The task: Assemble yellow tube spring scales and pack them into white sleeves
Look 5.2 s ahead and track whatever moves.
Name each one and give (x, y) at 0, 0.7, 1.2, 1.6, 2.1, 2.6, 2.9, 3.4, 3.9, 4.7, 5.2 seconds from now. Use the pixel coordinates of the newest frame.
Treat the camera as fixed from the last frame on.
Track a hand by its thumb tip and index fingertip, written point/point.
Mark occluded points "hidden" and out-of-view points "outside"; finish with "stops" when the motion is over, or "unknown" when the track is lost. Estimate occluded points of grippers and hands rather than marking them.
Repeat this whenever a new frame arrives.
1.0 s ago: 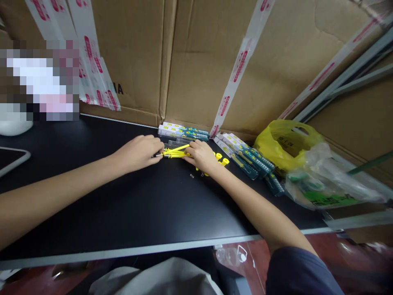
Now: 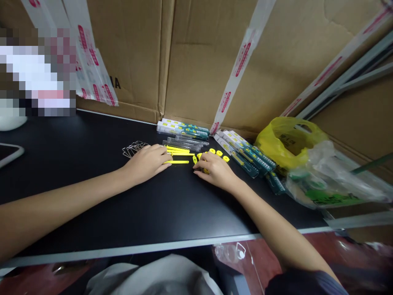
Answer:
yellow scale rod with spring: (176, 162) (182, 179) (182, 175) (180, 175) (180, 175) (180, 175) (179, 177) (178, 178) (178, 182) (176, 177) (181, 178)
yellow round end cap: hidden hidden (207, 170) (207, 169) (195, 175) (191, 175) (187, 177) (184, 178) (174, 180) hidden hidden
left hand: (168, 163)/(168, 162) (175, 179)/(177, 177) (175, 175)/(176, 176) (174, 176)/(176, 176) (174, 177)/(178, 175) (175, 177)/(178, 175) (174, 178)/(178, 176) (175, 180)/(178, 176) (175, 185)/(176, 178) (177, 178)/(176, 177) (177, 180)/(178, 178)
right hand: (195, 171)/(195, 170) (189, 157)/(188, 154) (210, 166)/(208, 163) (208, 172)/(205, 169) (196, 180)/(194, 175) (190, 182)/(191, 176) (185, 184)/(188, 176) (181, 186)/(188, 177) (181, 187)/(178, 182) (183, 181)/(183, 179) (149, 144)/(152, 143)

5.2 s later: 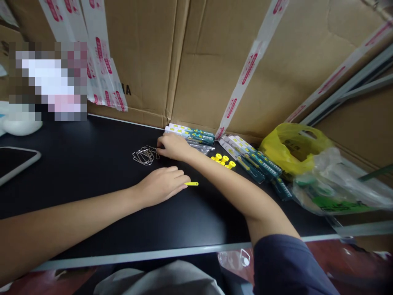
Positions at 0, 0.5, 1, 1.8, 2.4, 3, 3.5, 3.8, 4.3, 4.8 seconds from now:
yellow scale rod with spring: (189, 184) (189, 184) (189, 184) (186, 181) (180, 172) (181, 177) (185, 176) (178, 178) (177, 182) (178, 182)
metal wire hook: hidden hidden (151, 152) (168, 153) (190, 174) (187, 178) (184, 181) (182, 183) (183, 187) (182, 187)
left hand: (186, 186)/(186, 184) (186, 185)/(187, 184) (187, 185)/(187, 184) (182, 183)/(183, 183) (186, 176)/(184, 174) (184, 181)/(177, 186) (183, 176)/(182, 181) (181, 178)/(180, 184) (179, 182)/(177, 190) (179, 183)/(175, 192)
right hand: (158, 149)/(160, 148) (156, 149)/(155, 149) (155, 153)/(152, 148) (177, 153)/(174, 153) (183, 179)/(190, 177) (185, 182)/(192, 180) (187, 184)/(193, 185) (187, 183)/(193, 185) (187, 187)/(194, 189) (186, 187)/(191, 190)

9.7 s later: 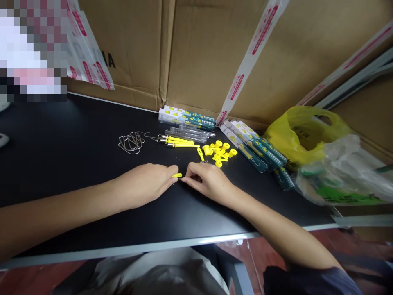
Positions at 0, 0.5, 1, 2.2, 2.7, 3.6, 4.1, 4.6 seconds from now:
metal wire hook: (178, 181) (174, 184) (183, 172) (183, 180) stops
left hand: (174, 179)/(166, 184) (173, 180)/(166, 184) (176, 172)/(175, 175) (180, 174)/(178, 180) (181, 176)/(175, 184) (180, 176)/(174, 188) stops
right hand: (183, 180)/(189, 180) (182, 180)/(188, 181) (186, 172)/(192, 176) (185, 172)/(193, 173) (182, 176)/(191, 177) (188, 176)/(192, 178) stops

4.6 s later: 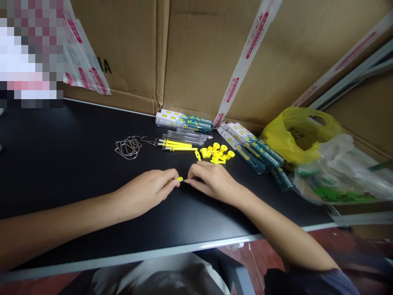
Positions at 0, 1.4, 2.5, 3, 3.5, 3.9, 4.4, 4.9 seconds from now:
yellow scale rod with spring: (179, 179) (179, 177) (180, 173) (174, 172) (177, 170) (179, 170) (178, 173) (182, 176)
metal wire hook: (184, 181) (182, 180) hidden (182, 174) (182, 169) stops
left hand: (179, 180)/(170, 191) (179, 178)/(171, 188) (173, 179)/(174, 179) (177, 172)/(176, 169) (177, 173)/(172, 177) (176, 174)/(172, 178) (174, 175)/(171, 180) (177, 180)/(174, 185)

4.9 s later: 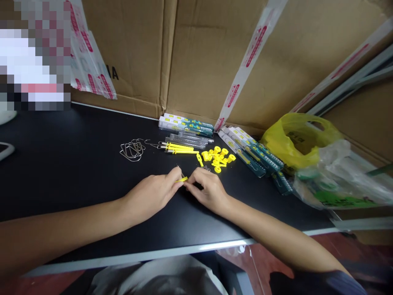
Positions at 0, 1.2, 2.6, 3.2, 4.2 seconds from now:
yellow scale rod with spring: (183, 179) (183, 158) (170, 172) (161, 179) (159, 177)
yellow round end cap: hidden (173, 150) (172, 193) (152, 200) (149, 198)
metal wire hook: (182, 174) hidden hidden (160, 196) (161, 202)
left hand: (178, 183)/(176, 188) (164, 136)/(170, 138) (172, 148)/(172, 148) (177, 156)/(172, 157) (174, 157)/(177, 167)
right hand: (184, 183)/(191, 189) (190, 169)/(196, 172) (175, 196)/(180, 196) (191, 170)/(196, 175) (198, 161)/(203, 162)

